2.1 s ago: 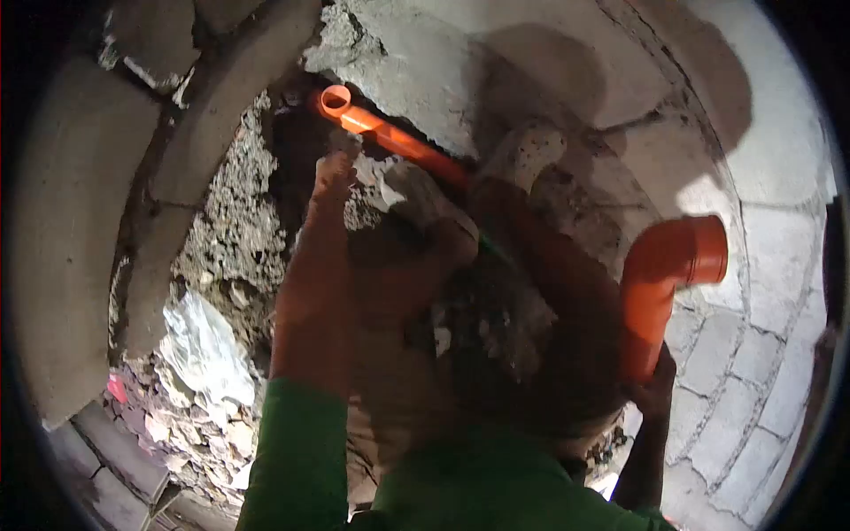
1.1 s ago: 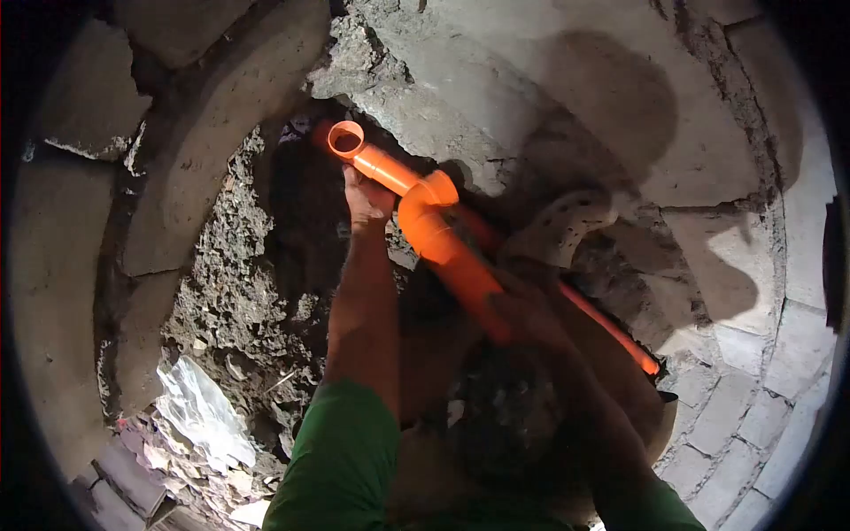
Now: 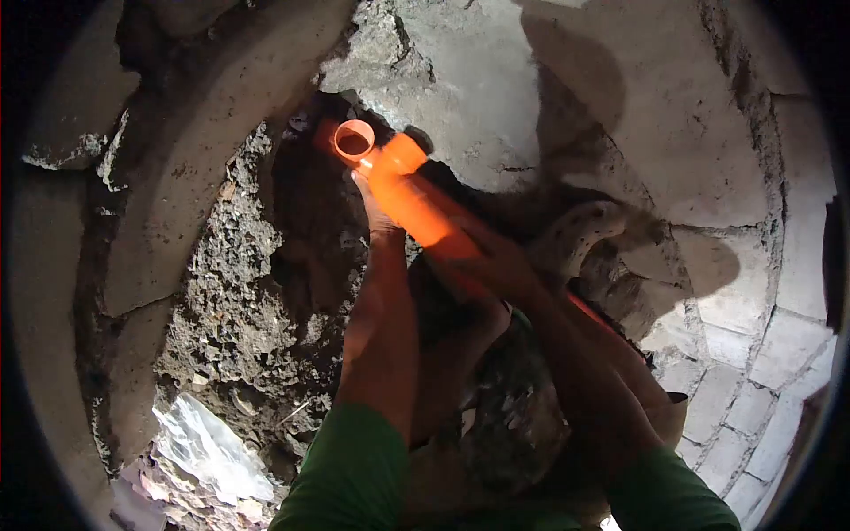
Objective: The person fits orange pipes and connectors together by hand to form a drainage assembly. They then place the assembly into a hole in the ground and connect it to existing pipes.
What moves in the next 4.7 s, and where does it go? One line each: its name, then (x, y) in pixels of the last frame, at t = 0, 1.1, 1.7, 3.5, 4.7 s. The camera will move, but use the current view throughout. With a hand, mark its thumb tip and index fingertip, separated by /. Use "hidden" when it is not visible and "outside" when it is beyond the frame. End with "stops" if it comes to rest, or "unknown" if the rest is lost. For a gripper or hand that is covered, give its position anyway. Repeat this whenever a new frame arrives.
short orange pipe with elbow: (422, 219) (459, 240) (507, 324) (533, 395) (533, 395)
long straight orange pipe: (467, 223) (495, 243) (481, 234) (494, 249) (494, 250)
orange tee pipe connector: (352, 143) (354, 142) (353, 142) (344, 145) (325, 137)
left hand: (350, 176)/(385, 157) (355, 170)/(381, 157) (390, 142)/(386, 146) (395, 169)/(399, 162) (369, 148)/(374, 148)
right hand: (456, 261)/(456, 222) (501, 297)/(500, 254) (541, 384)/(535, 354) (530, 317)/(526, 300) (691, 391)/(692, 368)

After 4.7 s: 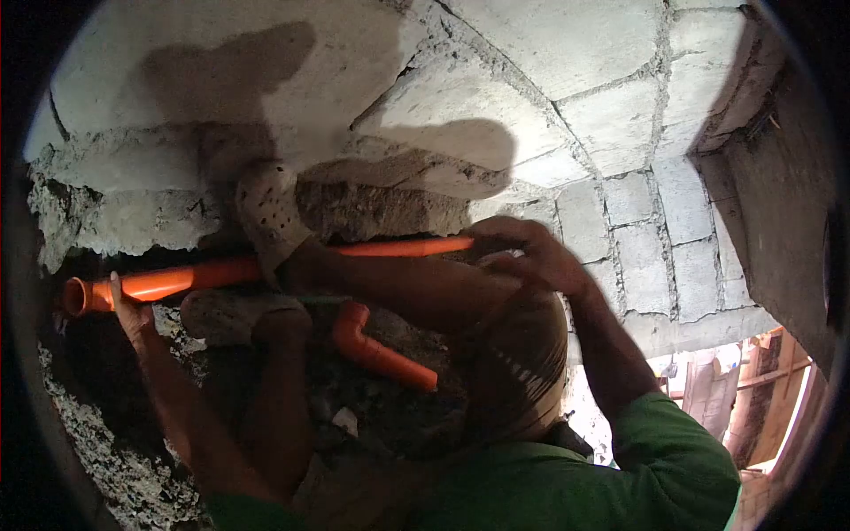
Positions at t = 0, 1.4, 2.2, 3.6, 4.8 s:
long straight orange pipe: (259, 267) (283, 285) (323, 258) (348, 262) (285, 320)
orange tee pipe connector: (85, 296) (88, 313) (93, 286) (84, 302) (101, 275)
left hand: (113, 277)/(118, 271) (263, 289)/(274, 285) (246, 244)/(249, 244) (251, 261)/(241, 262) (316, 321)/(323, 310)
right hand: (488, 261)/(471, 237) (595, 296)/(559, 288) (588, 291)/(554, 283) (565, 293)/(547, 298) (504, 280)/(486, 289)

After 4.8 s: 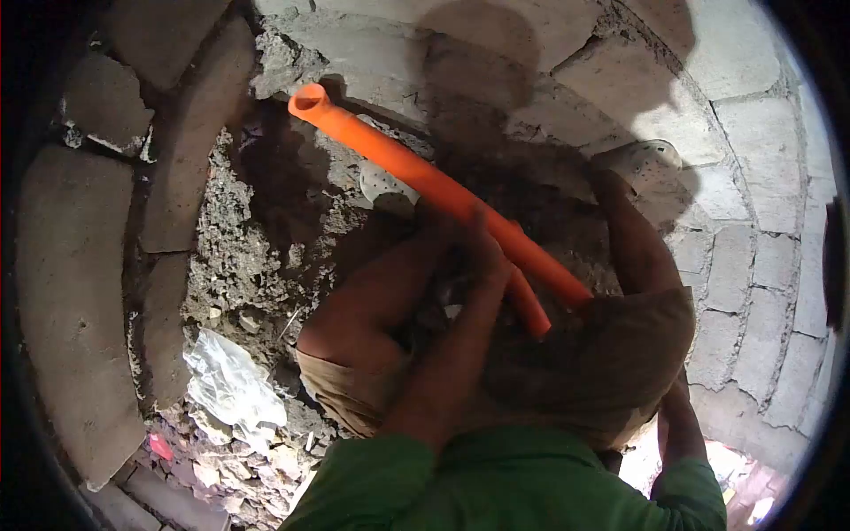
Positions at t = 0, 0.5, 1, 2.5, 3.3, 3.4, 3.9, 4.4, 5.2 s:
short orange pipe with elbow: (525, 300) (525, 300) (525, 300) (525, 300) (525, 300) (525, 300) (525, 300) (525, 300) (511, 255)
long straight orange pipe: (452, 199) (479, 234) (553, 288) (521, 277) (527, 268) (520, 278) (477, 233) (523, 268) (513, 304)
orange tee pipe connector: (312, 106) (368, 121) (494, 187) (466, 193) (468, 193) (460, 200) (461, 191) (463, 196) (433, 210)
left hand: (477, 208)/(485, 209) (457, 198)/(458, 199) (535, 230)/(531, 221) (425, 141)/(440, 148) (440, 149)/(463, 159) (434, 163)/(456, 171) (444, 161)/(459, 168) (435, 149)/(457, 157) (465, 236)/(462, 224)
right hand: (639, 231)/(623, 234) (632, 372)/(627, 374) (723, 295)/(719, 284) (508, 293)/(526, 268) (507, 269)/(519, 242) (499, 280)/(506, 257) (478, 160)/(496, 145) (496, 274)/(513, 240) (509, 268)/(502, 268)

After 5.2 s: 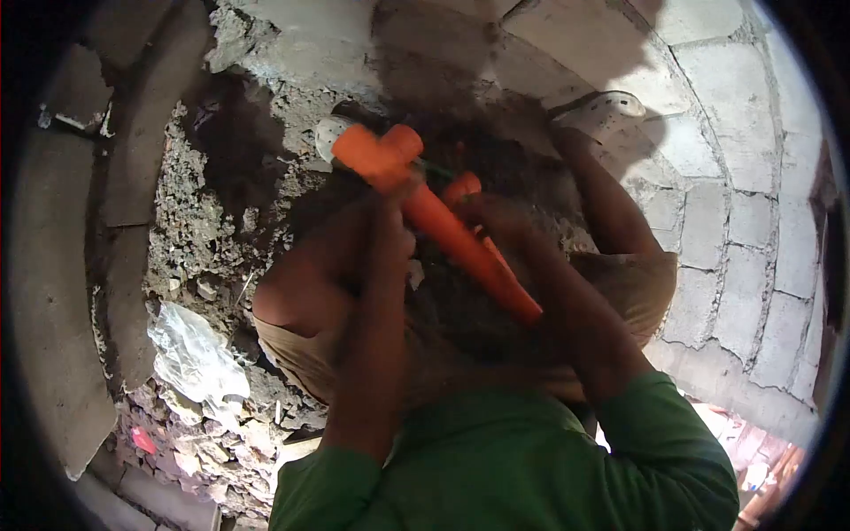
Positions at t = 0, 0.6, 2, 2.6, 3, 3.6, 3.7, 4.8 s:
short orange pipe with elbow: (467, 206) (492, 180) (403, 273) (451, 228) (466, 251) (467, 227) (473, 229) (468, 188)
long straight orange pipe: (467, 250) (462, 238) (464, 240) (413, 176) (410, 189) (417, 191) (416, 190) (449, 222)
orange tee pipe connector: (379, 158) (381, 148) (375, 137) (372, 137) (358, 135) (365, 137) (366, 135) (368, 143)
left hand: (412, 180)/(410, 172) (365, 172)/(400, 159) (359, 162)/(398, 155) (345, 163)/(389, 152) (346, 157)/(387, 146) (348, 158)/(384, 142) (351, 161)/(387, 146) (394, 180)/(417, 175)
right hand: (464, 216)/(458, 218) (482, 200)/(489, 192) (420, 279)/(399, 286) (457, 250)/(468, 232) (473, 278)/(475, 260) (460, 241)/(463, 221) (467, 241)/(472, 221) (500, 215)/(502, 195)

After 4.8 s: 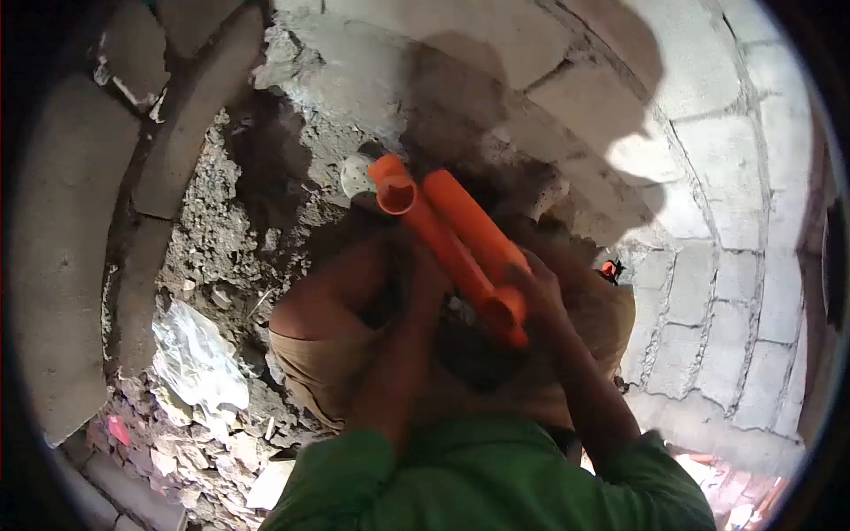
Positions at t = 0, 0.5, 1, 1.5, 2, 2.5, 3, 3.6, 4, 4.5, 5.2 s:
short orange pipe with elbow: (483, 242) (529, 291) (535, 284) (511, 272) (537, 259) (535, 275) (533, 269) (488, 227) (471, 230) (486, 246) (454, 231)
long straight orange pipe: (460, 269) (464, 277) (467, 281) (477, 274) (474, 270) (475, 276) (478, 276) (474, 275) (463, 269) (463, 270) (450, 277)
orange tee pipe connector: (396, 189) (399, 185) (398, 184) (402, 175) (399, 181) (395, 181) (394, 180) (388, 175) (376, 177) (377, 169) (346, 176)
left hand: (415, 226)/(435, 224) (416, 221)/(428, 215) (418, 229)/(434, 221) (421, 207)/(438, 201) (431, 210)/(447, 206) (425, 211)/(442, 207) (408, 218)/(427, 210) (435, 209)/(445, 204) (419, 205)/(438, 204) (390, 206)/(412, 197) (371, 180)/(373, 172)
right hand: (510, 267)/(512, 250) (567, 321)/(555, 304) (575, 317)/(557, 306) (550, 303)/(534, 294) (580, 285)/(562, 271) (559, 302)/(548, 279) (572, 295)/(557, 283) (530, 265)/(525, 245) (516, 255)/(507, 231) (495, 262)/(503, 246) (438, 306)/(442, 285)

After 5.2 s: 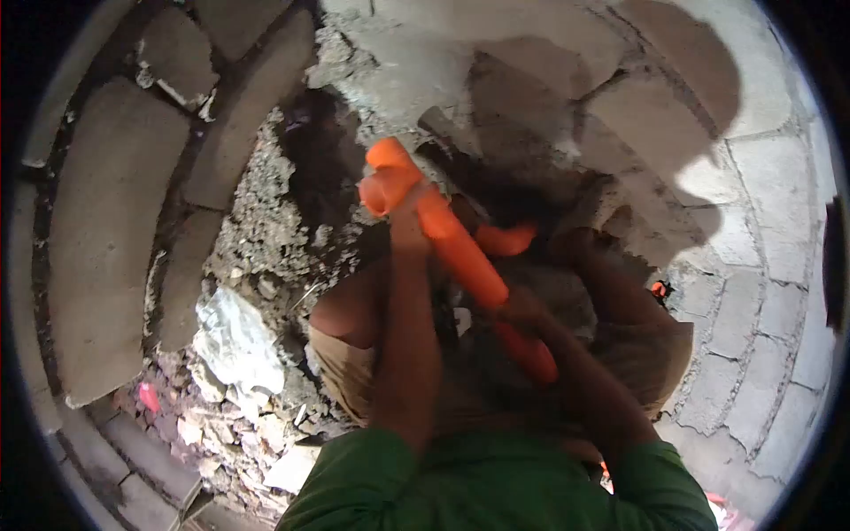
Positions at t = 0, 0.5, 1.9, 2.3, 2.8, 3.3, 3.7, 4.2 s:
short orange pipe with elbow: (502, 240) (502, 240) (504, 325) (498, 339) (484, 355) (499, 370) (459, 392) (452, 378)
long straight orange pipe: (491, 292) (503, 277) hidden hidden (514, 429) stops
orange tee pipe connector: (397, 181) (340, 128) (379, 209) (367, 222) (353, 229) (405, 216) (350, 261) (355, 259)
left hand: (422, 186)/(426, 178) (380, 138)/(372, 130) (403, 204)/(411, 195) (419, 238)/(408, 219) (408, 249)/(402, 232) (408, 247)/(433, 231) (295, 201)/(318, 206) (343, 225)/(348, 209)
right hand: (481, 316)/(488, 295) (490, 300)/(500, 287) (546, 368)/(524, 324) (532, 388)/(532, 332) (527, 397)/(511, 358) (536, 396)/(499, 381) (501, 439)/(473, 386) (470, 436)/(464, 389)

